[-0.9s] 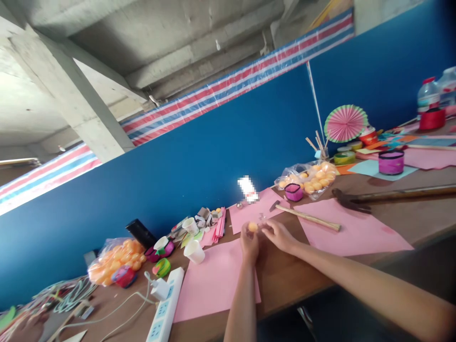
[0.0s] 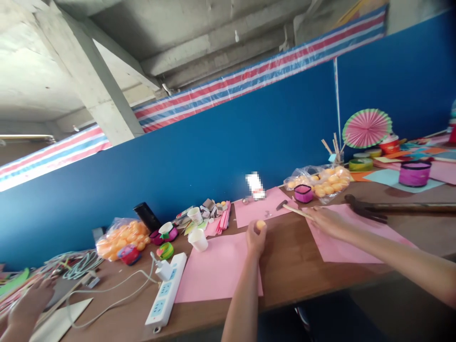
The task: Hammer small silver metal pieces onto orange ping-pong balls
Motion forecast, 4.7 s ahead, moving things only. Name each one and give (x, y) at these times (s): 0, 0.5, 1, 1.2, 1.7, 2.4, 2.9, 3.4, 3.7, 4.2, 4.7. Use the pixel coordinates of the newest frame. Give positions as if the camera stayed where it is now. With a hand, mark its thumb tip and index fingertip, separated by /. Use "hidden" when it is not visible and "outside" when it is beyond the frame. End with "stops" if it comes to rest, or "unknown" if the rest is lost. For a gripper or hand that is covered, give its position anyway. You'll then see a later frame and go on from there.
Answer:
orange ping-pong ball: (261, 225) (260, 226) (261, 226) (261, 226) (260, 225) (261, 225) (258, 225) (252, 223) stops
small hammer with pale wooden handle: (303, 214) (291, 210) (263, 205) (261, 208) (257, 206) (255, 207) (247, 208) (245, 208) (245, 207) (243, 208) (250, 206)
left hand: (264, 226)/(259, 221) (264, 226)/(260, 221) (264, 226)/(259, 221) (265, 226)/(259, 221) (265, 227)/(259, 221) (265, 226)/(260, 221) (263, 225)/(258, 221) (251, 222)/(254, 221) stops

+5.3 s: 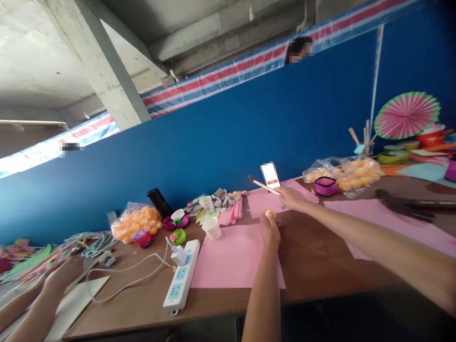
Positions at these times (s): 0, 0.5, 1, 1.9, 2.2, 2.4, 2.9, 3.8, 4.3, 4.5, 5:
orange ping-pong ball: (269, 215) (272, 214) (272, 215) (277, 210) (275, 209) (274, 209) (259, 210) (276, 209) stops
small hammer with pale wooden handle: (278, 193) (327, 204) (329, 207) stops
left hand: (269, 212)/(272, 212) (271, 212)/(273, 211) (274, 213)/(271, 210) (281, 214)/(273, 206) (281, 213)/(271, 204) (281, 212)/(270, 205) (261, 210)/(262, 208) (278, 209)/(271, 206) (277, 213)/(271, 209) stops
right hand: (280, 195)/(274, 192) (333, 205)/(318, 195) unknown

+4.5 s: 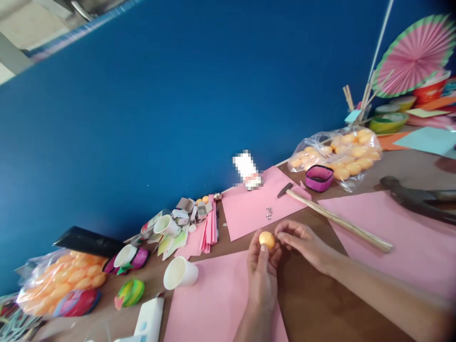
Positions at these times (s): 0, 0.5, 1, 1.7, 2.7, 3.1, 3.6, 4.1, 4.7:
left hand: (264, 245)/(258, 232) (263, 244)/(260, 235) (265, 245)/(261, 234) (265, 246)/(262, 234) (264, 243)/(268, 233) (266, 244)/(271, 240) (257, 244)/(266, 241) stops
right hand: (279, 235)/(279, 236) (279, 239)/(280, 242) (278, 243)/(280, 248) (279, 245)/(283, 250) (276, 243)/(280, 243) (275, 248)/(276, 245) (281, 218)/(280, 219) (274, 209)/(270, 210) (271, 208)/(271, 208)

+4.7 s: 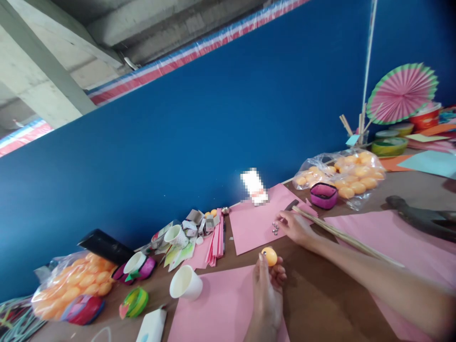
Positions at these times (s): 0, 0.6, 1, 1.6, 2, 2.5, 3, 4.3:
left hand: (262, 255)/(272, 256) (264, 256)/(264, 245) (272, 258)/(264, 244) (276, 258)/(270, 248) stops
right hand: (277, 222)/(276, 223) (284, 229)/(290, 237) (283, 246)/(284, 246) (285, 249)/(288, 251) (286, 252)/(287, 257) (285, 254)/(286, 259) (285, 255)/(288, 262) (284, 255)/(289, 264)

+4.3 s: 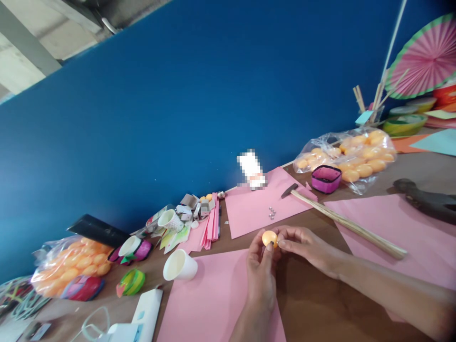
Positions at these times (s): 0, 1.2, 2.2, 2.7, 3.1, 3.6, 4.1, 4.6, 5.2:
orange ping-pong ball: (270, 239) (270, 239) (271, 241) (270, 242) (269, 245) (273, 252) (252, 227) (260, 229) (263, 229)
right hand: (280, 242)/(285, 250) (279, 241)/(277, 237) (278, 243)/(277, 236) (277, 248)/(273, 238) (279, 254)/(275, 242) (294, 265)/(282, 251) (286, 212)/(282, 215) (278, 210)/(277, 214) (273, 215)/(275, 219)

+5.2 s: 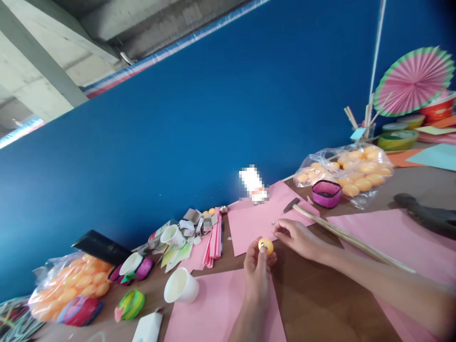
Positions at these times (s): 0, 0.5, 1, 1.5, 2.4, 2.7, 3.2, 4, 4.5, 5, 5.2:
left hand: (262, 246)/(261, 239) (262, 247)/(261, 239) (264, 248)/(261, 239) (264, 248)/(262, 240) (274, 253)/(269, 241) stops
right hand: (276, 232)/(277, 235) (275, 244)/(262, 235) unknown

